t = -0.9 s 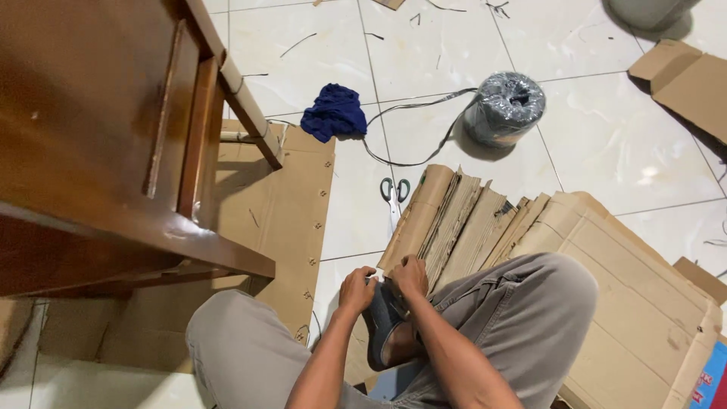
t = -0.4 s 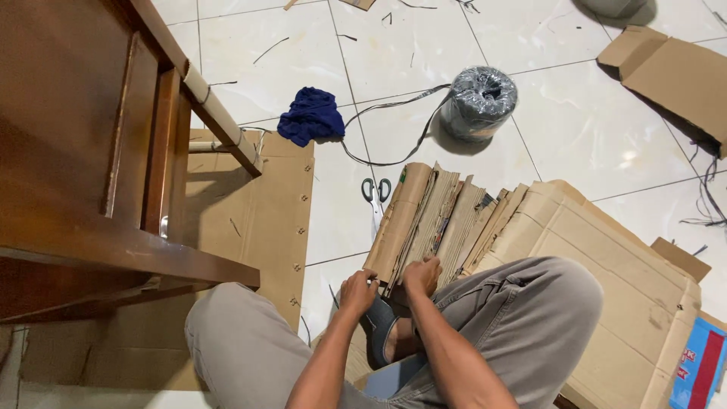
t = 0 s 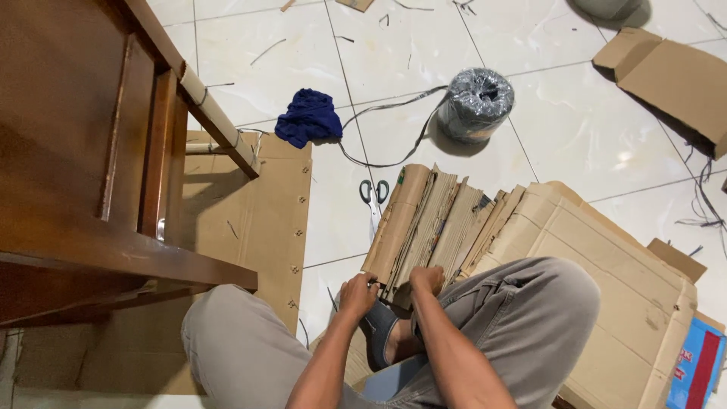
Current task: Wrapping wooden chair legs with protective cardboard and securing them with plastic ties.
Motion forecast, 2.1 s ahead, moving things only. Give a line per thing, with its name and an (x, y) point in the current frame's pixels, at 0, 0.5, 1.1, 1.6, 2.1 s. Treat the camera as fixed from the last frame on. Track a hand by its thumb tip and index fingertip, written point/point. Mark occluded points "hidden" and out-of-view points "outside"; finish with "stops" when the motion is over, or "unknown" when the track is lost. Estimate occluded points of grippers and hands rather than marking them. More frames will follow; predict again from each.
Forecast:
curved brown cardboard piece: (457, 233) (402, 191) (308, 253) (220, 284) (200, 310)
left hand: (375, 285)/(376, 280) (365, 260)/(365, 254) (310, 272)/(285, 246) (225, 323)/(213, 307) (217, 321)/(201, 302)
right hand: (423, 268)/(434, 269) (398, 244)/(396, 245) (329, 271)/(322, 271) (243, 299)/(231, 288) (223, 317)/(202, 292)

